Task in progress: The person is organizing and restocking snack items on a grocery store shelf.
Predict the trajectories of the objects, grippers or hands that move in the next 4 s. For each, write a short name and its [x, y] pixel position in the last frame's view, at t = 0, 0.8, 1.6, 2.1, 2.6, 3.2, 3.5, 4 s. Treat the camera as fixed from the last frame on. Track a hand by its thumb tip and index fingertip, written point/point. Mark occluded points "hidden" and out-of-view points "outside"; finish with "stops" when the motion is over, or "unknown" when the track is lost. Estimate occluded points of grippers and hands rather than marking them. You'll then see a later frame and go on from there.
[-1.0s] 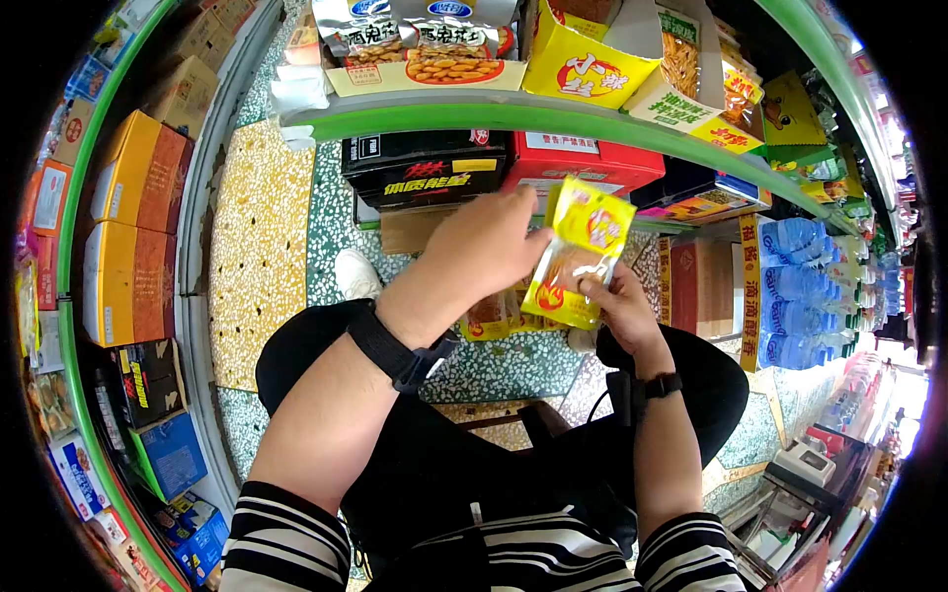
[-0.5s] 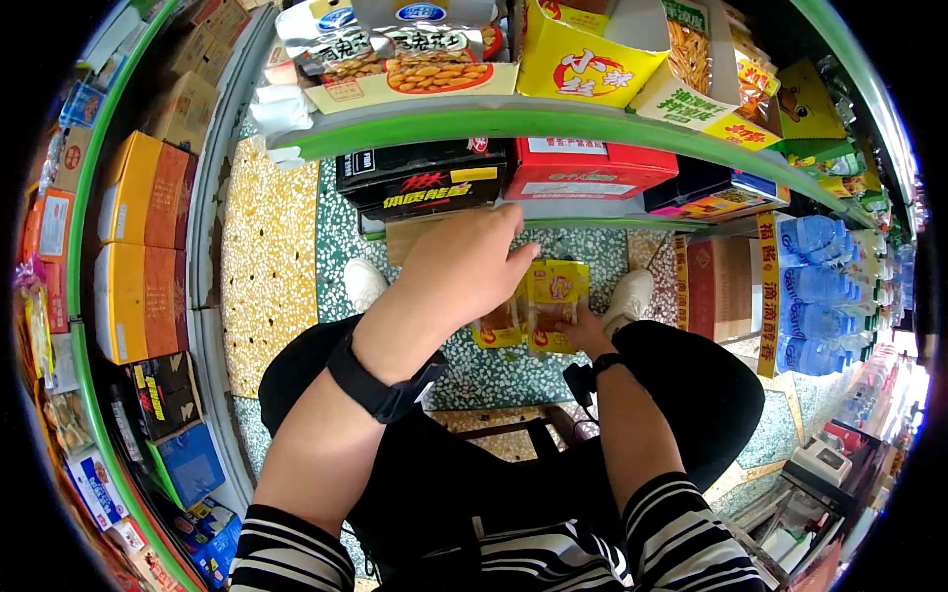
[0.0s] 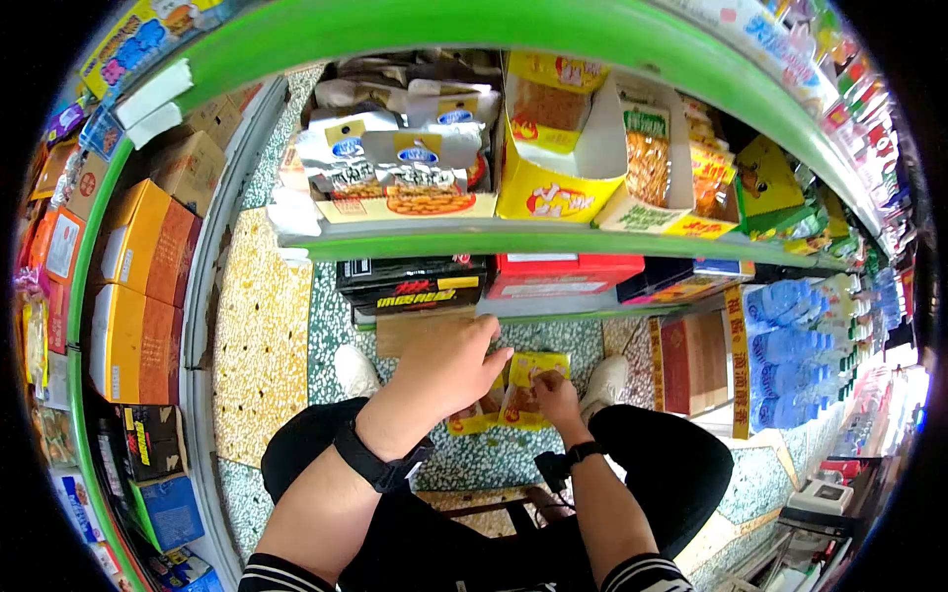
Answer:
yellow snack packet: [533, 389] [500, 422] [500, 422] [500, 422] [500, 422] [500, 422] [500, 422] hidden
bunch of yellow snack packets: [550, 104] [563, 102] [662, 138] [705, 223] [589, 340] [588, 344] [572, 403] [533, 392]
left hand: [501, 350]/[485, 339] [491, 323]/[473, 317] [494, 322]/[477, 317] [499, 317]/[484, 313] [560, 344]/[574, 333] [518, 354]/[499, 337] [502, 350]/[482, 341] [502, 348]/[483, 340]
right hand: [536, 378]/[539, 378] [573, 71]/[589, 42] [744, 180]/[734, 169] [759, 282]/[748, 247] [651, 309]/[648, 290] [594, 367]/[592, 352] [566, 410]/[579, 403] [517, 402]/[528, 388]

